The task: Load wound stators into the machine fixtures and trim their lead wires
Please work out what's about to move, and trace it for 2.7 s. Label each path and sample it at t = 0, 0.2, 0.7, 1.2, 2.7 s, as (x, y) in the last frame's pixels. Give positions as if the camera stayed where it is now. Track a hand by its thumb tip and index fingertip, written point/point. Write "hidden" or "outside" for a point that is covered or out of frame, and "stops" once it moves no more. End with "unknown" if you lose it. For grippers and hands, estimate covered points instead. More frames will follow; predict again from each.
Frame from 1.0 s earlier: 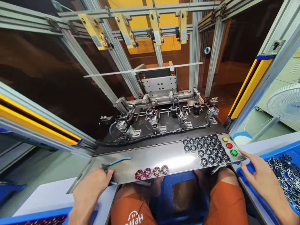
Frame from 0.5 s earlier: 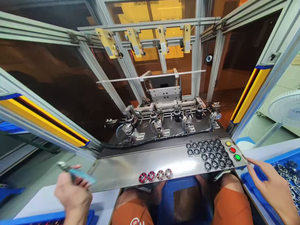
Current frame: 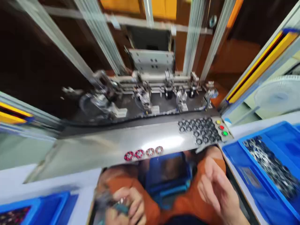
teal-handled wire cutters: (115, 204) (160, 218) (167, 198) (172, 190) (176, 186)
left hand: (130, 199)/(146, 193) (163, 212)/(173, 205) (167, 207)/(168, 185) (172, 188)/(170, 183) (170, 188)/(178, 181)
right hand: (215, 172)/(207, 181) (207, 171)/(205, 185) (203, 169)/(202, 182) (200, 169)/(200, 177) (199, 168)/(197, 176)

